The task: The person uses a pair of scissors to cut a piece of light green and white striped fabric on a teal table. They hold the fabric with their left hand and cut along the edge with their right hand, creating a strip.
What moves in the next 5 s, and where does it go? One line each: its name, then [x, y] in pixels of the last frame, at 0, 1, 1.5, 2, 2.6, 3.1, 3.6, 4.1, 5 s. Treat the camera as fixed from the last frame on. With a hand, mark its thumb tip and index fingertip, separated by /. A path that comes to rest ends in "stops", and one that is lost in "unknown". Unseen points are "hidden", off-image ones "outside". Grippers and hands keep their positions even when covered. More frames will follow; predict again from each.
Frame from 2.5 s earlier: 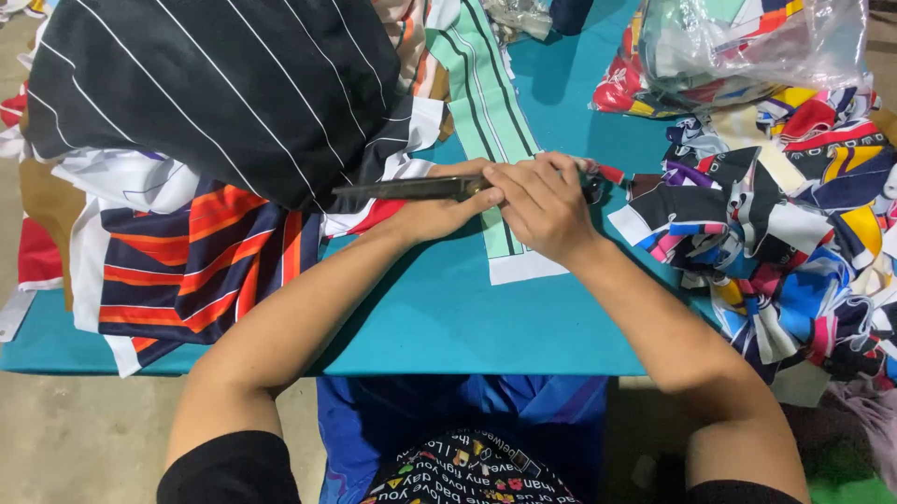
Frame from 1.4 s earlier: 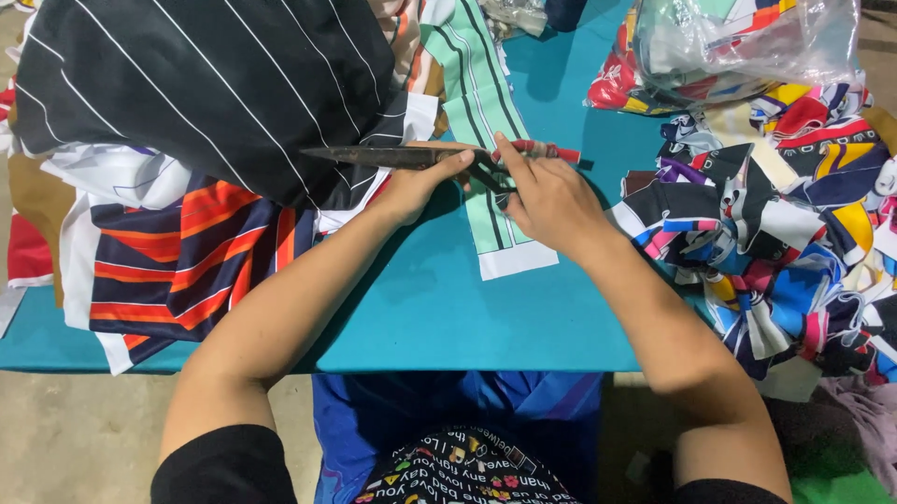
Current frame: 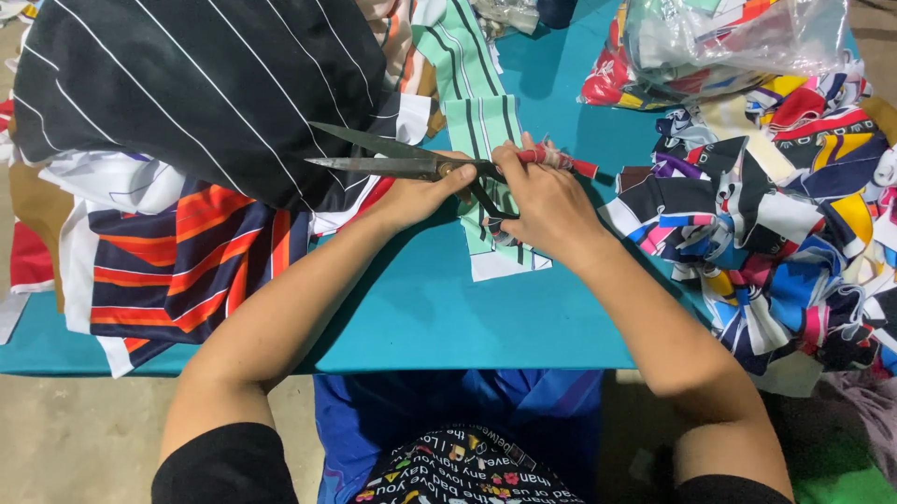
large scissors with cloth-wrapped handles: [443, 167] [531, 103] [545, 90] [580, 78] [564, 81] [564, 79] [563, 79] [556, 83] [546, 82]
left hand: [479, 164]/[484, 181] [496, 213]/[495, 171] [493, 206]/[484, 166] [495, 200]/[461, 170] [485, 197]/[501, 138] [476, 183]/[500, 141] [473, 198]/[500, 197] [477, 201]/[495, 205] [480, 201]/[495, 210]
right hand: [515, 227]/[498, 159] [501, 173]/[530, 131] [511, 156]/[542, 118] [540, 134]/[559, 108] [527, 145]/[546, 119] [523, 142]/[549, 110] [520, 143]/[548, 111] [519, 144]/[542, 120] [513, 149]/[540, 118]

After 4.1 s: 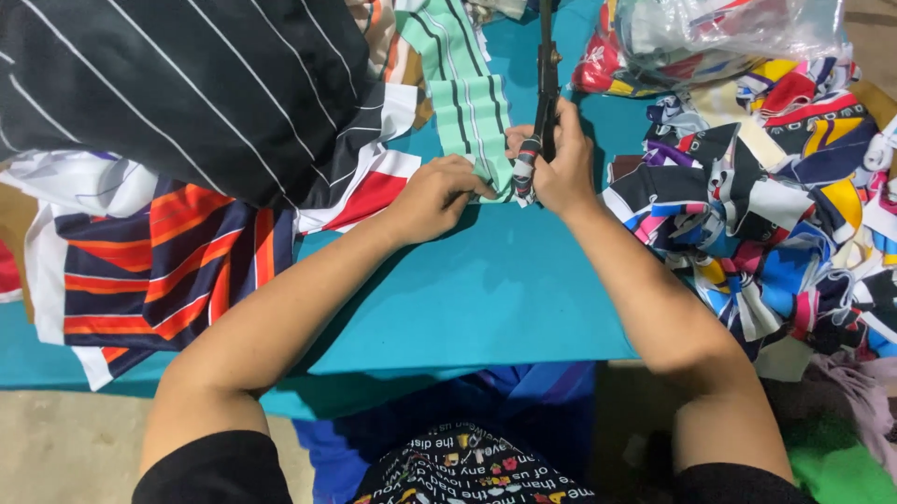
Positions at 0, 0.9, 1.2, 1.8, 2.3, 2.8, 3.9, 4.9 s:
large scissors with cloth-wrapped handles: [548, 70] [537, 70] [540, 68] [532, 68] [532, 73] [531, 70] [537, 77] [581, 134]
mint green striped fabric strip: [465, 98] [462, 94] [465, 95] [464, 90] [464, 93] [461, 91] [467, 97] [477, 115]
left hand: [469, 194]/[487, 197] [471, 194]/[487, 203] [471, 197]/[486, 203] [472, 195]/[487, 201] [472, 197]/[486, 203] [465, 186]/[494, 189] [466, 187]/[490, 192] [495, 211]/[528, 200]
right hand: [511, 134]/[534, 109] [505, 140]/[531, 107] [505, 140]/[531, 107] [501, 143]/[527, 111] [500, 145]/[526, 114] [500, 141]/[526, 110] [544, 161]/[561, 117] [582, 227]/[595, 179]

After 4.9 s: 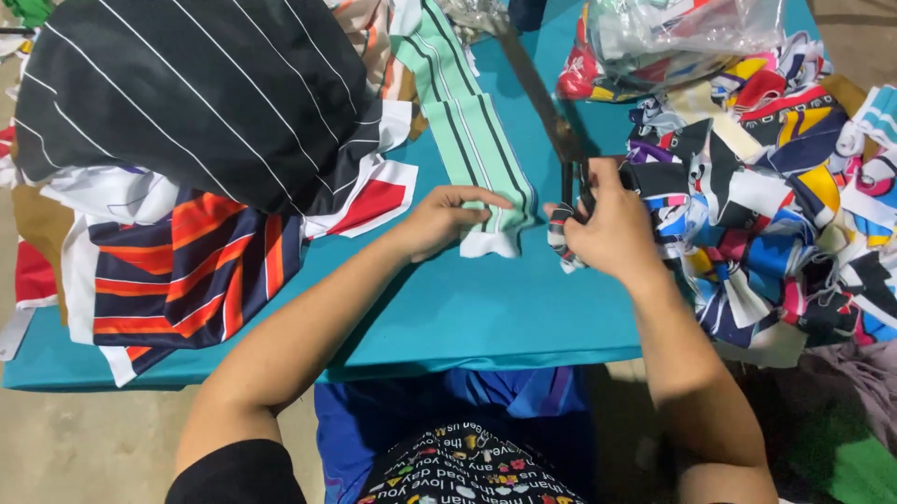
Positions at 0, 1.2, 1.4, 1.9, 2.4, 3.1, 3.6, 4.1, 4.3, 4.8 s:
large scissors with cloth-wrapped handles: [563, 137] [497, 90] [497, 96] [476, 102] [473, 125] [471, 249] [456, 229] [450, 236] stops
mint green striped fabric strip: [465, 123] [451, 102] [449, 97] [308, 58] [389, 98] stops
left hand: [487, 211]/[517, 199] [455, 176]/[465, 134] [443, 168]/[463, 144] [358, 102]/[347, 58] [405, 147]/[403, 110] [408, 156]/[400, 111] [416, 169]/[403, 107] [415, 176]/[401, 108] [416, 178]/[402, 107] [409, 147]/[407, 111]
right hand: [570, 223]/[580, 178] [472, 157]/[495, 131] [476, 162]/[494, 136] [470, 168]/[485, 123] [518, 171]/[477, 194] [539, 316]/[473, 265] [480, 270]/[457, 246] [459, 273]/[447, 253] [453, 285]/[443, 261] [452, 292]/[447, 267]

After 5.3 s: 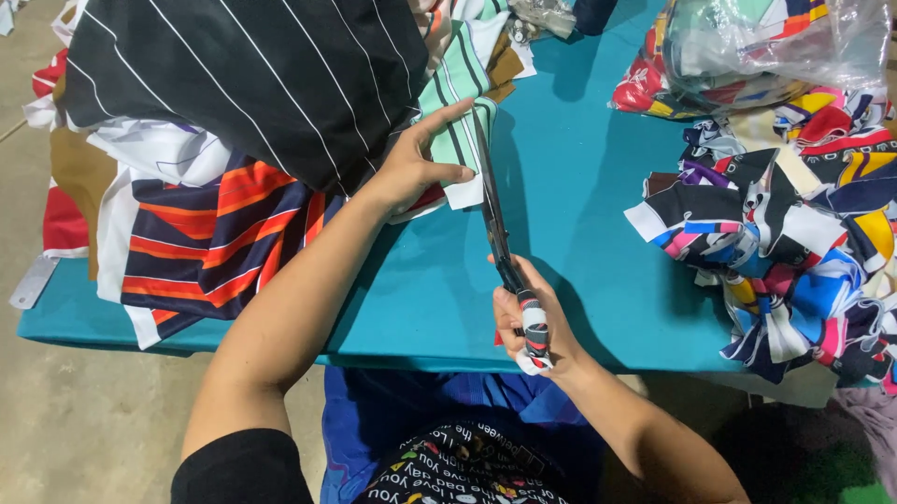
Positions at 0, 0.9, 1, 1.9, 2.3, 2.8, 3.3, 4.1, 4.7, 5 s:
mint green striped fabric strip: [458, 92] [462, 101] [462, 100] [459, 97] [461, 100] [458, 101] [460, 108] [461, 110] [468, 116] [468, 118]
left hand: [471, 177]/[470, 97] [470, 185]/[466, 90] [468, 185]/[467, 92] [462, 163]/[463, 100] [470, 180]/[469, 99] [467, 167]/[467, 98] [465, 176]/[464, 93] [463, 151]/[463, 101] [470, 180]/[472, 98] [473, 183]/[474, 97]
right hand: [495, 289]/[489, 261] [491, 293]/[484, 264] [492, 293]/[485, 265] [484, 302]/[483, 269] [487, 294]/[481, 263] [476, 300]/[480, 263] [484, 296]/[481, 262] [480, 301]/[480, 266] [484, 295]/[481, 261] [482, 294]/[481, 261]

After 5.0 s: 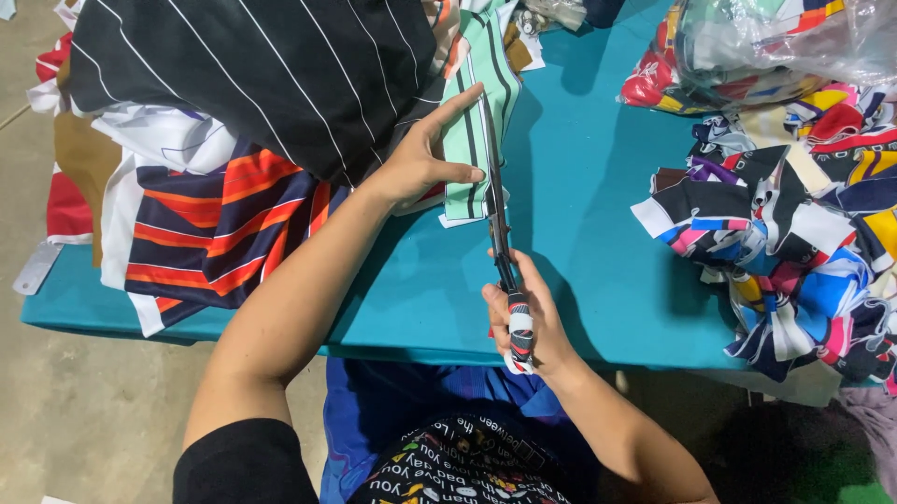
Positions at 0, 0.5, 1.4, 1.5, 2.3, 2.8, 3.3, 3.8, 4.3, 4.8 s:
large scissors with cloth-wrapped handles: [499, 231] [500, 230] [494, 232] [495, 230] [500, 226] [498, 224] [587, 224] [555, 112] [512, 116] [495, 121]
mint green striped fabric strip: [476, 109] [475, 109] [471, 114] [472, 117] [476, 122] [477, 122] [479, 116] [476, 121] [466, 134] [469, 139]
left hand: [480, 176]/[483, 88] [481, 179]/[480, 86] [474, 163]/[473, 84] [478, 172]/[477, 86] [492, 176]/[470, 86] [491, 174]/[474, 93] [450, 129]/[477, 118] [462, 166]/[481, 103] [446, 178]/[463, 143] [467, 164]/[478, 131]
right hand: [488, 287]/[487, 255] [486, 289]/[486, 253] [485, 291]/[481, 258] [484, 290]/[481, 255] [488, 274]/[486, 243] [482, 279]/[482, 246] [567, 304]/[604, 232] [523, 194]/[558, 124] [514, 192]/[525, 120] [490, 188]/[511, 127]

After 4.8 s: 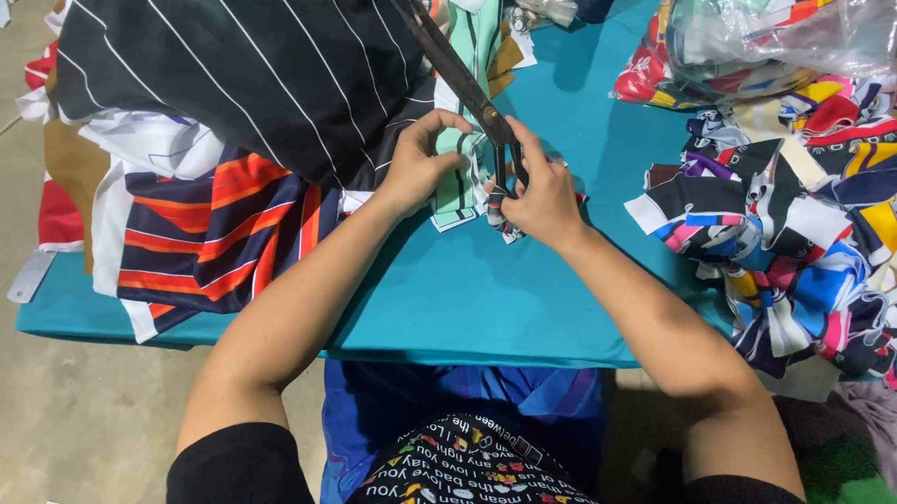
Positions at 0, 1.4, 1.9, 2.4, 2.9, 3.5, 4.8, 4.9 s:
large scissors with cloth-wrapped handles: [488, 118] [663, 70] [569, 82] [593, 82] [568, 92] [573, 90] [582, 97] [581, 99]
mint green striped fabric strip: [462, 137] [503, 132] [499, 131] [502, 138] [504, 143] [513, 140] [509, 130] [508, 130]
left hand: [461, 162]/[471, 128] [488, 209]/[503, 217] [506, 215]/[507, 194] [489, 136]/[473, 129] [479, 84]/[470, 93] [526, 151]/[515, 124] [506, 166]/[530, 166] [504, 164]/[526, 169]
right hand: [485, 186]/[504, 124] [600, 113]/[676, 73] [535, 146]/[583, 87] [551, 138]/[606, 86] [540, 153]/[582, 96] [560, 160]/[584, 97] [533, 155]/[607, 93] [534, 159]/[596, 98]

